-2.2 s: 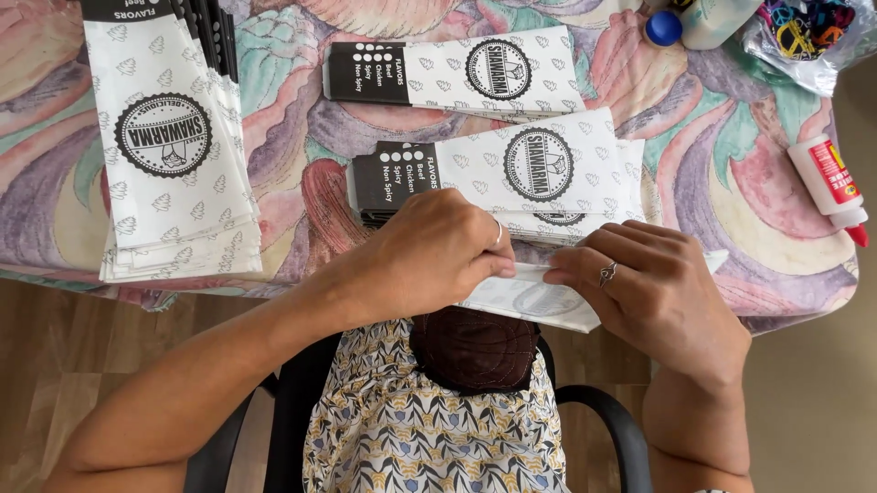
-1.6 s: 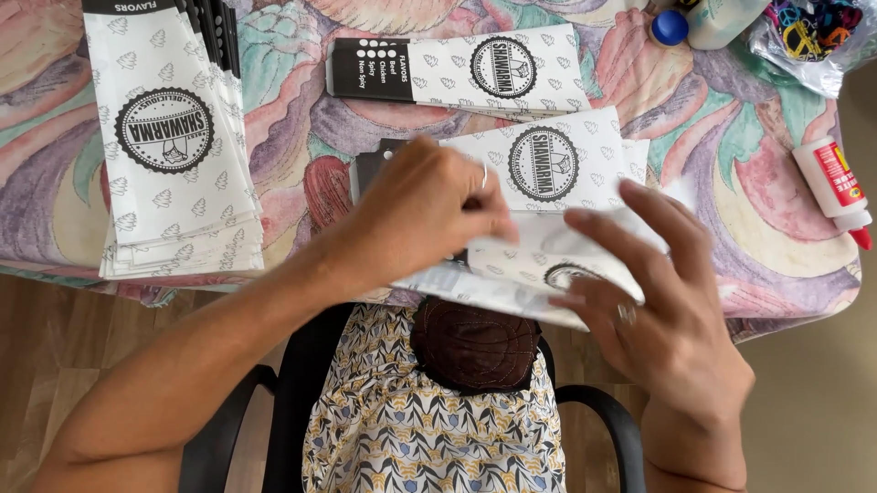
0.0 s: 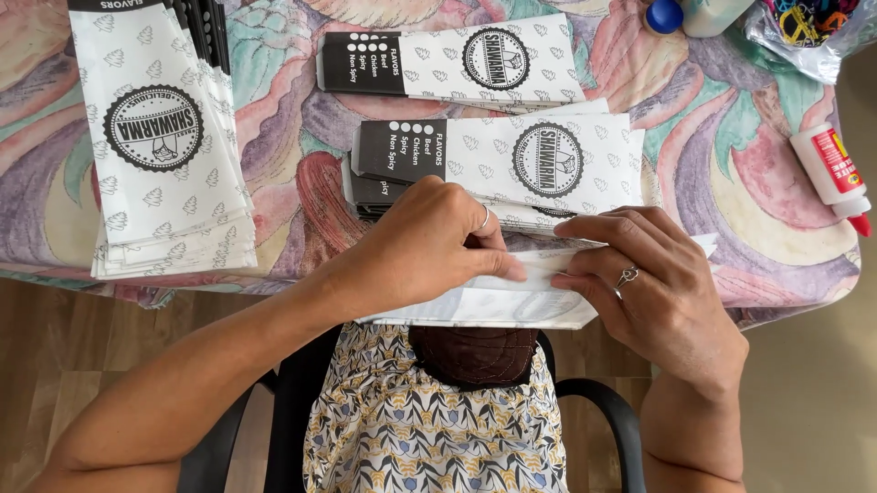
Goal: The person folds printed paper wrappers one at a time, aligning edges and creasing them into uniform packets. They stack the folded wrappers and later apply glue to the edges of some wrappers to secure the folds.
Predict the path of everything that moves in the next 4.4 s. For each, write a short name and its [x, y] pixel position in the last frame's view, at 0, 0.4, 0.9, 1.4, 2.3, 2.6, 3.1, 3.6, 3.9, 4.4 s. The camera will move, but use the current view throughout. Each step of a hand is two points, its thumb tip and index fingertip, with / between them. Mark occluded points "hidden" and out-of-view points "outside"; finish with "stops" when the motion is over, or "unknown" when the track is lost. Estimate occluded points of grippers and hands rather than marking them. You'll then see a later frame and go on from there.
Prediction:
nested bunch of shawarma wrappers: [514, 294] [530, 265] [520, 191] [523, 269] [529, 434] [508, 276] [514, 276] [509, 280] [501, 275] [575, 394]
printed shawarma wrapper: hidden [537, 217] [233, 112] [340, 116] [529, 124] [506, 132] [506, 132] [506, 132] [506, 132] hidden
left hand: [521, 273]/[495, 268] [474, 208]/[472, 209] [102, 55]/[80, 43] unknown
right hand: [554, 272]/[575, 268] [633, 294]/[628, 276] [625, 125]/[613, 135] [616, 233]/[640, 197] [660, 439]/[651, 411] [584, 304]/[583, 305] [556, 268]/[564, 240] [545, 278]/[568, 240] [551, 287]/[575, 272] [632, 420]/[626, 401]

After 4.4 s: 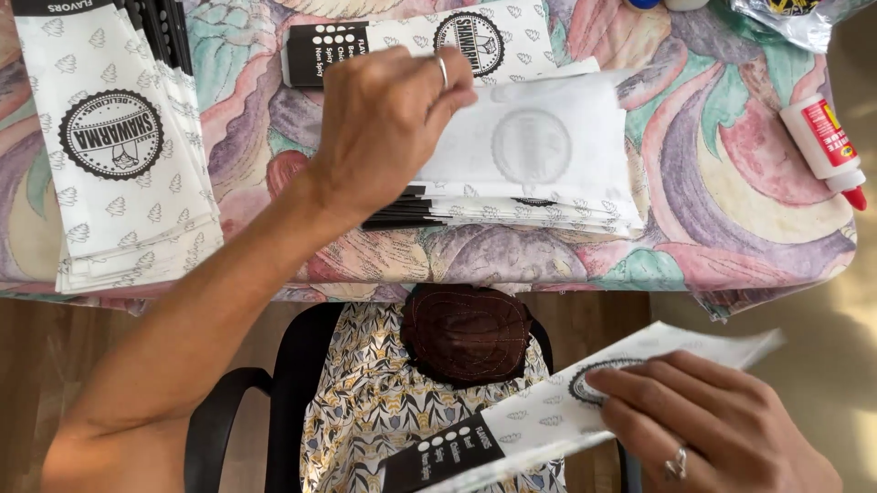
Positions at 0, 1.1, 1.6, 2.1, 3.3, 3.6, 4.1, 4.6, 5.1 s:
nested bunch of shawarma wrappers: [562, 408] [512, 288] [561, 376] [506, 324] [554, 391] [499, 336] [492, 300] [526, 322] [557, 343]
printed shawarma wrapper: [500, 140] [481, 153] hidden hidden hidden hidden hidden hidden hidden
printed shawarma wrapper: hidden hidden [515, 161] [492, 152] hidden hidden hidden hidden hidden
printed shawarma wrapper: hidden hidden hidden hidden [489, 144] [474, 144] [463, 143] [463, 143] hidden
printed shawarma wrapper: hidden hidden hidden hidden hidden hidden hidden [473, 204] [488, 135]
left hand: [483, 91]/[465, 87] [506, 272]/[498, 267] [470, 103]/[458, 98] [494, 249]/[467, 218] [438, 70]/[423, 86] [474, 206]/[443, 188] [484, 280]/[475, 267] [454, 138]/[446, 142] [448, 129]/[432, 127]
right hand: [620, 435]/[615, 414] [545, 288]/[564, 278] [629, 438]/[620, 402] [571, 304]/[571, 308] [609, 418]/[616, 398] [574, 322]/[569, 319] [515, 287]/[524, 254] [576, 356]/[577, 344] [624, 373]/[606, 359]

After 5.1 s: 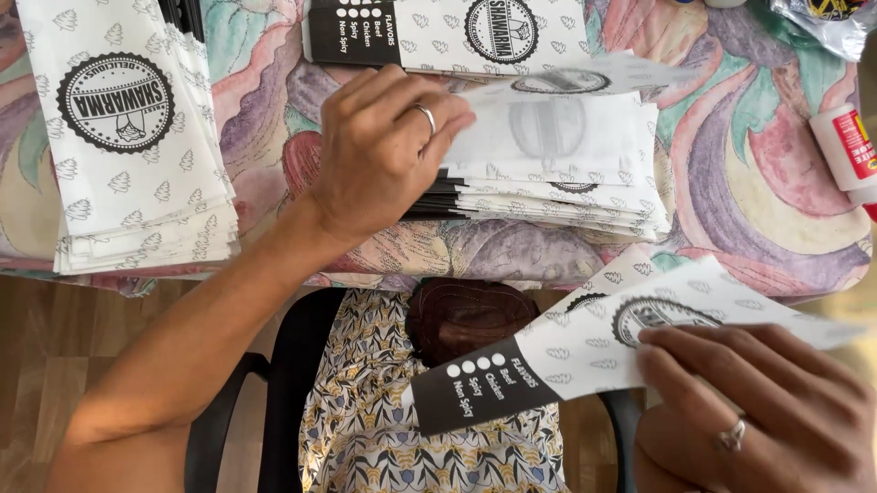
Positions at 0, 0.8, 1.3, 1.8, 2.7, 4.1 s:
nested bunch of shawarma wrappers: [589, 349] [523, 277] [557, 305] [592, 379] [494, 147] hidden
printed shawarma wrapper: [521, 126] [499, 132] hidden hidden hidden hidden
printed shawarma wrapper: hidden hidden [542, 173] [530, 126] hidden hidden
left hand: [477, 117]/[461, 114] [508, 259]/[493, 237] [486, 144]/[474, 144] [492, 157]/[458, 142] [395, 48]/[382, 41] outside
right hand: [661, 383]/[643, 368] [561, 283]/[585, 257] [649, 352]/[617, 345] [625, 443]/[664, 386] [519, 200]/[518, 172] [593, 206]/[628, 59]

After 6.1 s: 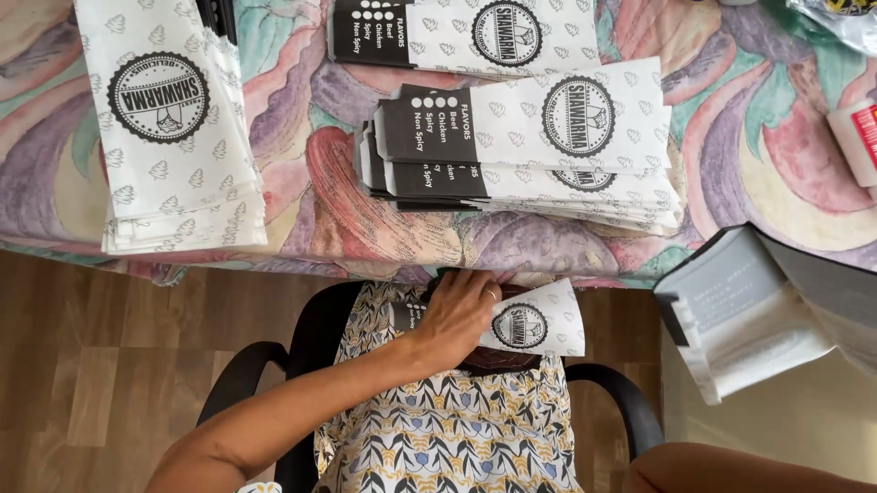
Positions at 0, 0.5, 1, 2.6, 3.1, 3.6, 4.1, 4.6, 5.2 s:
thin stack of shawarma wrappers: [463, 34] [463, 34] [463, 34] [463, 34] [463, 34] [452, 34] [482, 60] outside outside
printed shawarma wrapper: hidden hidden [697, 290] [635, 336] [530, 160] [458, 38] hidden hidden hidden
printed shawarma wrapper: [496, 323] [584, 248] [534, 149] hidden hidden hidden hidden hidden hidden
printed shawarma wrapper: hidden hidden hidden [586, 141] [530, 143] [518, 144] hidden hidden hidden
left hand: [467, 313]/[488, 303] [587, 215]/[597, 186] [545, 128]/[550, 88] [565, 48]/[543, 39] [508, 205]/[499, 175] [515, 206]/[495, 172] [506, 183]/[477, 166] [502, 177]/[472, 168] [504, 189]/[482, 166]

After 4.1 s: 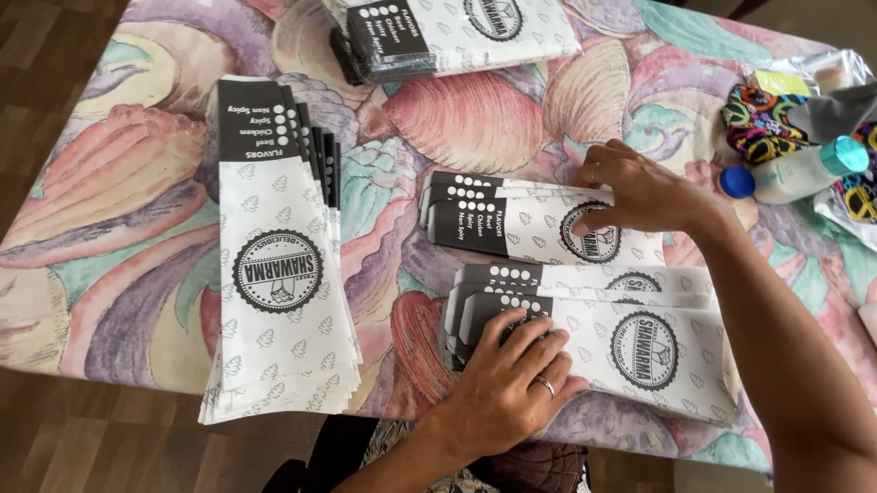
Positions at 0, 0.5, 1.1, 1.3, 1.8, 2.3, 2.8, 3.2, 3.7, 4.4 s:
thin stack of shawarma wrappers: [545, 223] [510, 14] [445, 69] [445, 69] [445, 69] [493, 118] [473, 37] [409, 42] [413, 54] [413, 54]
left hand: [589, 381]/[563, 361] [589, 379]/[558, 362] [586, 383]/[567, 361] [588, 398]/[579, 350] [523, 393]/[564, 266] [510, 118]/[440, 92] [449, 65]/[407, 34] [404, 27]/outside [265, 75]/[190, 35] [311, 253]/[243, 269]
right hand: [575, 234]/[573, 192] outside [541, 148]/[545, 122] [610, 308]/[590, 236] [620, 410]/[604, 275] [609, 400]/[587, 282] [608, 399]/[588, 287] [607, 398]/[589, 289] [607, 399]/[588, 278] [619, 350]/[613, 295]

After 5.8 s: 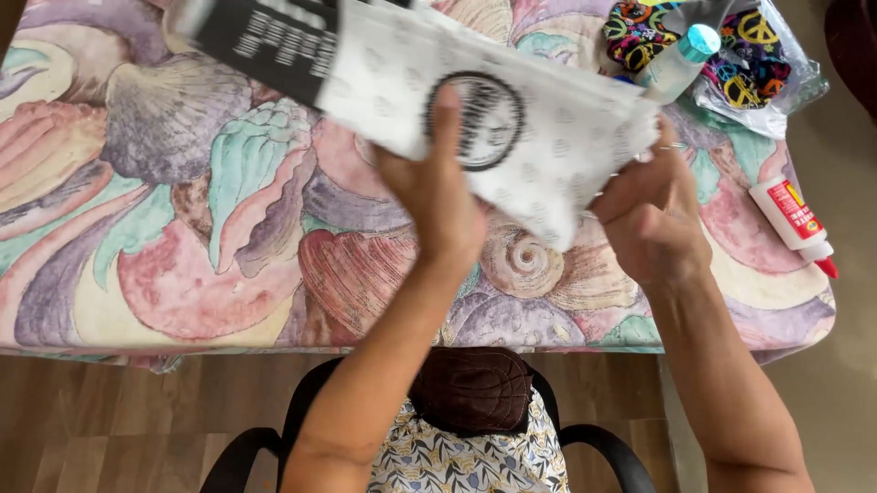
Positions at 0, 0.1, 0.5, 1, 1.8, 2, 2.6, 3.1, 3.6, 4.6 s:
white glue bottle with red tip: [792, 220] [792, 220] [792, 220] [792, 220] [792, 220] [792, 220] [792, 220] [855, 229] [810, 316] [743, 322]
fanned stack of shawarma wrappers: [432, 107] [493, 115] [531, 150] [528, 154] [520, 160] [520, 154] [512, 141] stops
thick stack of folded shawarma wrappers: [427, 180] [418, 171] [418, 171] [532, 180] [528, 188] [523, 184] [513, 179] stops
printed shawarma wrapper: hidden hidden hidden hidden hidden hidden hidden [533, 226] [522, 266] [527, 264]
left hand: [449, 97]/[401, 82] [502, 111]/[452, 87] [545, 198]/[532, 205] [494, 153]/[496, 104] [458, 219]/[508, 104] [463, 218]/[496, 107] [504, 207]/[528, 106] [504, 256]/[513, 241] [490, 305]/[503, 293] [482, 274]/[485, 269]
right hand: [635, 208]/[622, 195] [610, 169]/[678, 101] [612, 166]/[629, 122] [567, 180]/[571, 121] [554, 224]/[567, 128] [582, 212]/[566, 130] [717, 171]/[740, 139] [827, 253]/[858, 249] [802, 318]/[812, 323] [723, 327]/[772, 328]

